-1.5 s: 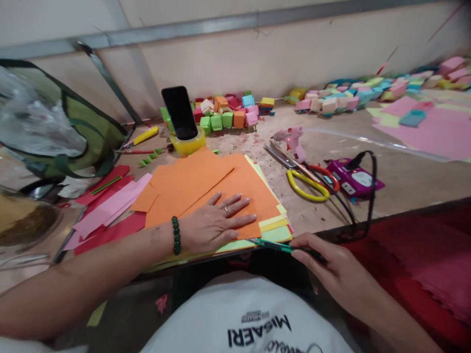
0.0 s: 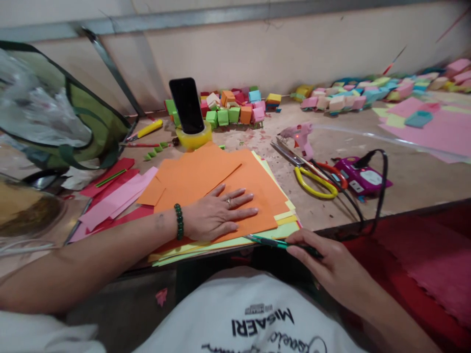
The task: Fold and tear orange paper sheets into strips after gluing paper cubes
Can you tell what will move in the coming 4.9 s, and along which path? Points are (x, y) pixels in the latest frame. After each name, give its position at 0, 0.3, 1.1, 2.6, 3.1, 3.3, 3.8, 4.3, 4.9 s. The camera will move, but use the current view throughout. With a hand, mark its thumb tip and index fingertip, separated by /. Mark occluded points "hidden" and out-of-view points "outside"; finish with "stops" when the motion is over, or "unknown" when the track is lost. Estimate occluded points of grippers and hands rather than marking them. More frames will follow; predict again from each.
green utility knife: (280, 245) (276, 248) (250, 255) hidden hidden (302, 193) (297, 187) stops
large orange paper sheet: (239, 193) (238, 194) (236, 196) (244, 201) (238, 207) (238, 207) (233, 217) (232, 210) (219, 203)
rectangular orange paper piece: hidden hidden hidden hidden (133, 188) (120, 204) (122, 200) stops
tapered orange paper piece: (205, 177) (205, 177) (205, 177) (205, 177) (205, 177) (205, 177) (205, 177) (205, 177) (160, 185)
right hand: (293, 246)/(291, 252) (287, 249)/(285, 253) (264, 253)/(262, 258) unknown

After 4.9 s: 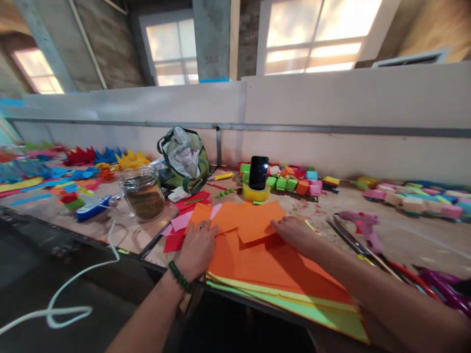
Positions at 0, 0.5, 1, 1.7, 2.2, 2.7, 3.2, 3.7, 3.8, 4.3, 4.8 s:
large orange paper sheet: (265, 257) (280, 274) (284, 279) (307, 301) (311, 298) (291, 303) (283, 268) (275, 261) (276, 261) (286, 278) (306, 293)
left hand: (216, 237)/(220, 229) (259, 286)/(268, 291) (264, 283)/(260, 295) (268, 297)/(281, 302) (260, 286)/(281, 285) (265, 295)/(276, 297) (270, 262)/(262, 266) (268, 263)/(262, 268) (271, 259)/(265, 248) (293, 254)/(287, 260) (302, 270)/(291, 270)
right hand: (287, 228)/(276, 230) (333, 313)/(304, 305) (317, 275)/(322, 289) (358, 280)/(366, 282) (357, 275)/(368, 282) (334, 312)/(314, 289) (317, 274)/(314, 261) (294, 258)/(310, 270) (297, 258)/(317, 274) (372, 249)/(387, 224) (339, 254)/(348, 227)

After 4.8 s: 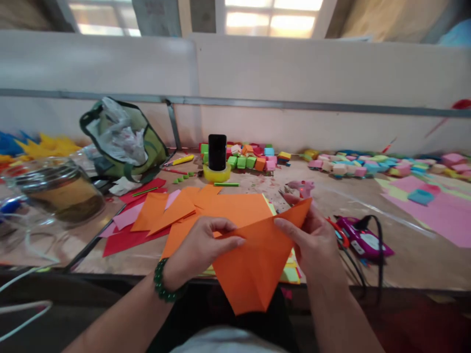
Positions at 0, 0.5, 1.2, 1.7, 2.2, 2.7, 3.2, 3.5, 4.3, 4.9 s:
large orange paper sheet: (254, 257) (254, 255) (256, 258) (249, 262) (246, 265) (239, 279) (238, 264) (234, 260) (229, 235) (234, 227)
left hand: (245, 240)/(238, 242) (246, 241)/(239, 243) (238, 244)/(231, 252) (234, 247)/(227, 252) (230, 247)/(225, 255) (233, 243)/(225, 253) (232, 236)/(226, 243) (227, 232)/(220, 239) (228, 212)/(220, 218) (228, 211)/(222, 216)
right hand: (275, 220)/(286, 193) (276, 218)/(288, 196) (299, 213)/(310, 194) (303, 218)/(312, 196) (301, 221)/(310, 198) (297, 211)/(305, 197) (266, 223)/(277, 199) (268, 219)/(275, 197) (266, 200)/(269, 185) (263, 210)/(265, 197)

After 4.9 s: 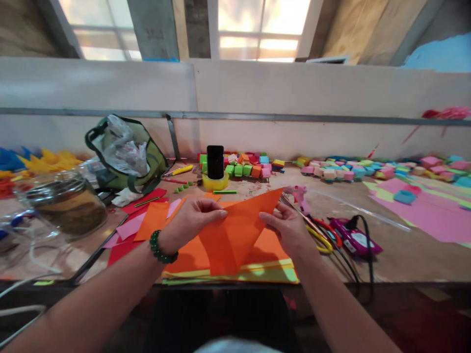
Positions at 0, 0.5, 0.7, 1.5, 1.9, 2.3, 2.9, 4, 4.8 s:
large orange paper sheet: (235, 230) (233, 228) (230, 220) (237, 218) (227, 210) (219, 230) (231, 243) (236, 251) (238, 248)
left hand: (230, 215)/(224, 220) (229, 208)/(223, 215) (222, 202)/(217, 207) (232, 198)/(225, 203) (220, 187)/(215, 189) (229, 213)/(226, 210) (222, 242)/(227, 240) (213, 265)/(212, 250) (211, 265)/(210, 253)
right hand: (261, 213)/(263, 202) (248, 224)/(249, 211) (256, 223)/(259, 213) (247, 234)/(248, 224) (251, 256)/(255, 246) (265, 241)/(249, 236) (261, 242)/(248, 235) (278, 235)/(260, 228) (268, 233)/(261, 239)

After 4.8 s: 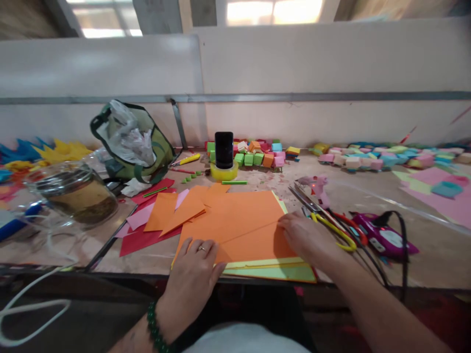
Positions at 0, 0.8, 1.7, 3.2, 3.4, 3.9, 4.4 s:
large orange paper sheet: (249, 242) (251, 206) (258, 227) (245, 227) stops
left hand: (221, 260)/(220, 246) (239, 274)/(240, 256) (237, 229)/(238, 226) (229, 233)/(224, 225) (229, 232)/(224, 224) (229, 230)/(225, 216) (229, 231)/(228, 217)
right hand: (281, 228)/(274, 234) (289, 229)/(301, 232) (288, 223)/(284, 209) (268, 232)/(268, 222) (267, 229)/(268, 217) (268, 235)/(269, 215) (268, 235)/(267, 216)

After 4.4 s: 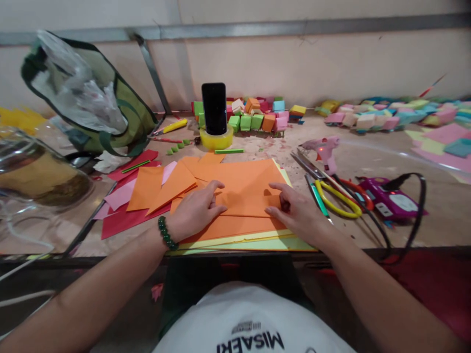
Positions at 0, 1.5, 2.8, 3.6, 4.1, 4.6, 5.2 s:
large orange paper sheet: (245, 200) (251, 209) (245, 204) stops
left hand: (226, 205)/(224, 190) (239, 226)/(236, 210) (226, 211)/(213, 216) (223, 210)/(212, 216) (223, 210)/(211, 216) (222, 211)/(210, 218) (222, 228)/(231, 222)
right hand: (269, 206)/(269, 186) (284, 191)/(271, 204) (269, 208)/(271, 194) (270, 204)/(278, 186) (269, 205)/(276, 187) (269, 205)/(276, 187) (269, 205)/(278, 183)

